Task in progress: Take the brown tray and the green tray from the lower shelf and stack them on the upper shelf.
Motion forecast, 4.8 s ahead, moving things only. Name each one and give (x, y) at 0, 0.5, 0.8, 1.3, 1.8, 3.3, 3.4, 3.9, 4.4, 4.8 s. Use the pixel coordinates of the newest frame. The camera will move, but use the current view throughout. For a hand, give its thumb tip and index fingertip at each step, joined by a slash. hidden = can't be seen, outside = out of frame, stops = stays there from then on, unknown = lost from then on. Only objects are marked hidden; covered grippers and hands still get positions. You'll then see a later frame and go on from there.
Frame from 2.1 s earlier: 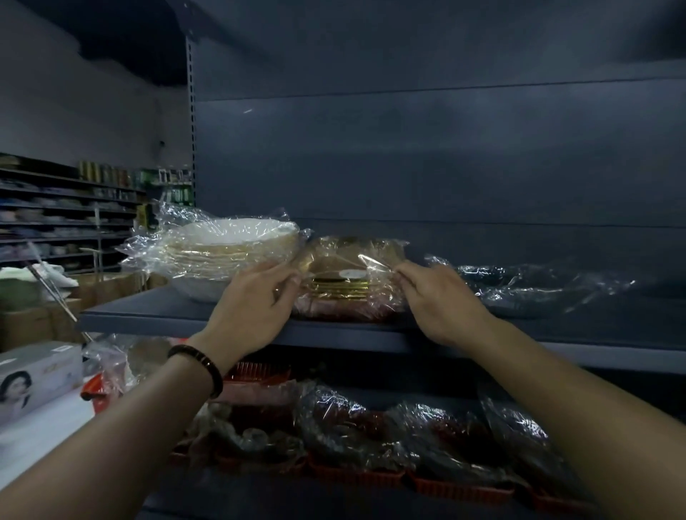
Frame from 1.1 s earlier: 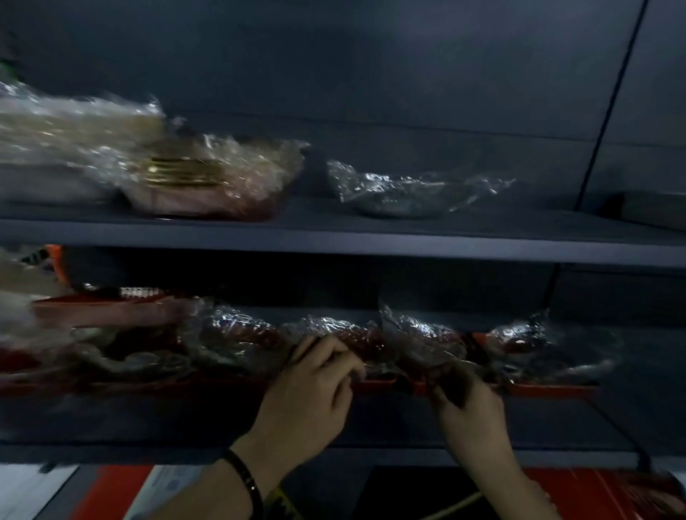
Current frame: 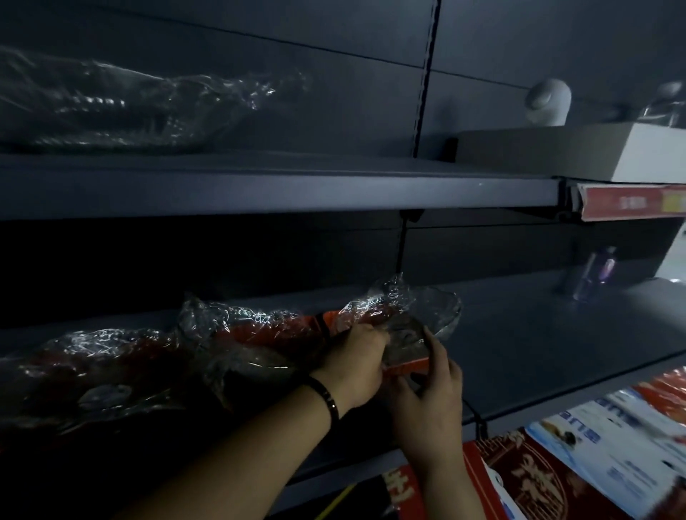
plastic-wrapped translucent green tray: (401, 319) (416, 320) (390, 309) (300, 368) hidden (29, 32) (50, 61) (50, 61) (67, 83) (67, 83)
left hand: (379, 358)/(392, 346) (396, 347)/(411, 330) (351, 348)/(377, 331) (131, 408)/(177, 348) unknown
right hand: (395, 370)/(424, 325) (415, 367)/(446, 318) (401, 356)/(423, 329) (352, 445)/(378, 422) unknown

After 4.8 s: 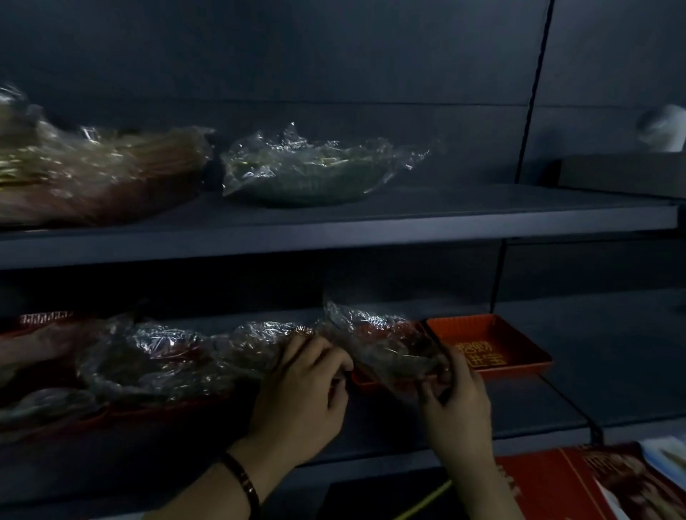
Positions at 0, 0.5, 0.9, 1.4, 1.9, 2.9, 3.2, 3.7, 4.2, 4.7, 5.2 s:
plastic-wrapped translucent green tray: (384, 346) (379, 345) (365, 331) (321, 364) (296, 366) (277, 90) (284, 63) (311, 158) (313, 156) (313, 163) (313, 163)
left hand: (345, 385)/(351, 371) (352, 363)/(361, 314) (327, 357)/(328, 322) (292, 401)/(281, 381) (268, 454)/(245, 420) unknown
right hand: (423, 381)/(438, 342) (410, 358)/(415, 347) (407, 370)/(407, 355) (349, 474)/(389, 360) (358, 495)/(335, 440) (444, 172)/(439, 70) (366, 74)/(364, 41) (360, 145)/(345, 142) (362, 169)/(355, 142) (308, 381)/(305, 356) (285, 393)/(291, 358)

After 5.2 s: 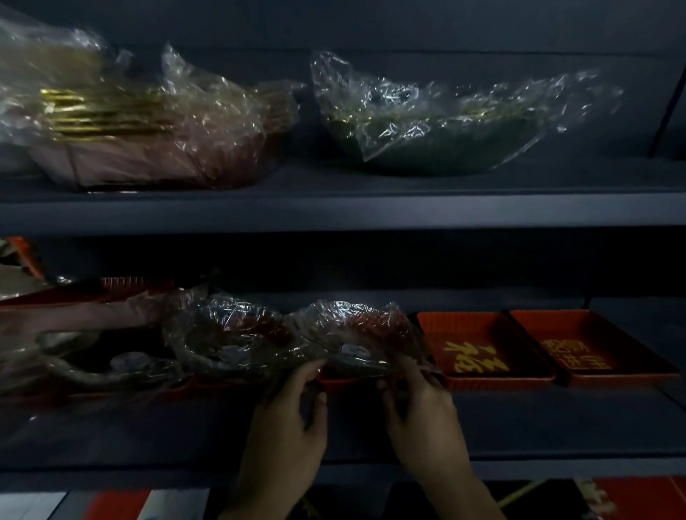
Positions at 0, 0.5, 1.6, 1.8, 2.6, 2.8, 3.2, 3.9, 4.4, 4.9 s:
plastic-wrapped translucent green tray: (357, 340) (355, 332) (459, 387) (579, 420) outside (450, 93) (438, 103) (432, 113) stops
plastic-wrapped translucent green tray: (233, 339) (233, 339) (233, 339) (233, 339) (233, 339) (233, 339) (233, 339) (233, 339) (233, 339) (164, 344)
left hand: (329, 393)/(332, 357) (310, 392)/(304, 350) outside/(252, 516) unknown
right hand: (380, 383)/(386, 345) (386, 373)/(388, 360) outside unknown

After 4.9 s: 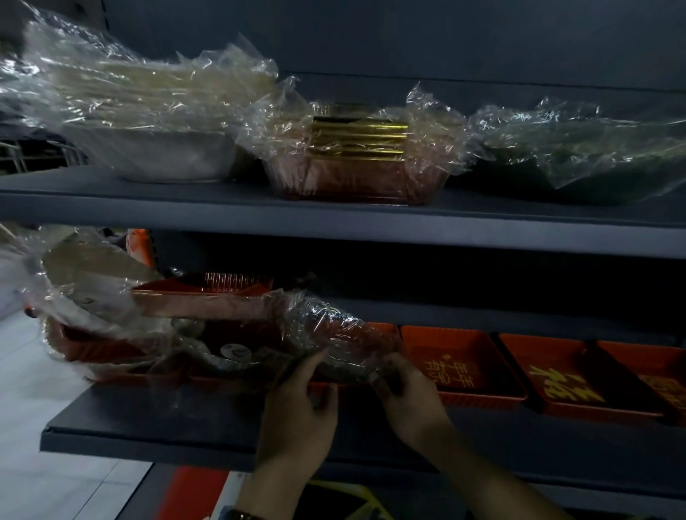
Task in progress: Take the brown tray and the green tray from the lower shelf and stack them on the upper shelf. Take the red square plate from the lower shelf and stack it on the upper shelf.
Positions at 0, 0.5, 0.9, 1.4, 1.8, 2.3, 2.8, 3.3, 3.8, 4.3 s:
plastic-wrapped translucent green tray: (338, 339) (350, 336) (394, 358) (458, 363) (590, 366) outside (617, 54) (561, 139) (563, 132) (563, 132)
left hand: (333, 383)/(334, 342) (326, 380)/(311, 335) (345, 394)/(340, 350) (414, 454)/(395, 401) outside/(643, 513) unknown
right hand: (374, 374)/(368, 361) (384, 359)/(379, 356) (450, 405)/(444, 382) (621, 495)/(630, 471) unknown

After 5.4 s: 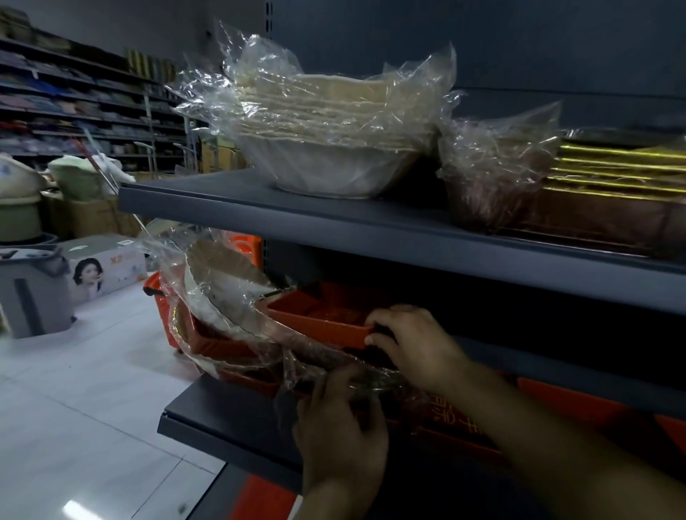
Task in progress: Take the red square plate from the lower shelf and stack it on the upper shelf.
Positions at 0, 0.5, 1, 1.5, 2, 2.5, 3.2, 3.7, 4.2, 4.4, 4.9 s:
red square plate with gold characters: (332, 316) (429, 369) (569, 492) outside outside outside outside outside stops
left hand: (379, 395)/(369, 357) (464, 425)/(430, 411) (496, 471)/(473, 475) outside/(636, 509) outside outside outside outside outside outside (473, 470)/(483, 457)
right hand: (368, 337)/(365, 328) (486, 478)/(483, 444) outside outside outside outside outside outside outside outside outside

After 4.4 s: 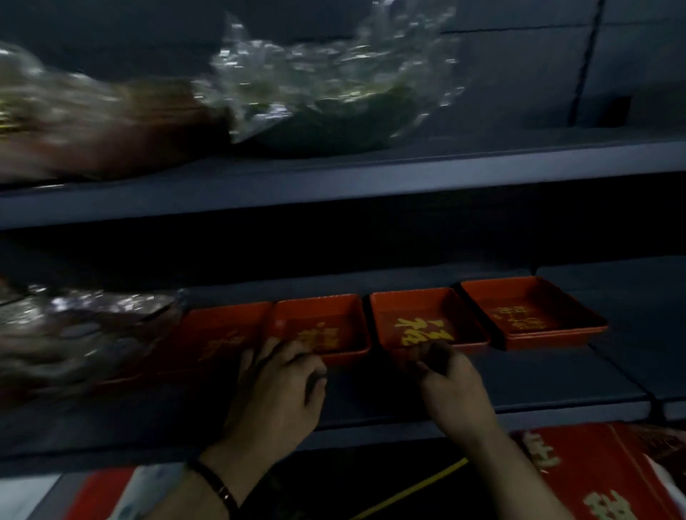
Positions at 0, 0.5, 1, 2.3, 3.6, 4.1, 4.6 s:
wrapped pinkish-brown tray with gold rim: (91, 319) (91, 319) (144, 323) (174, 328) outside (130, 67) (190, 125)
left hand: (320, 381)/(320, 382) (117, 387)/(121, 375) (30, 393)/(21, 357) outside unknown
right hand: (408, 359)/(407, 360) (255, 414)/(241, 409) (78, 334)/(77, 324) (17, 381)/(45, 360) unknown

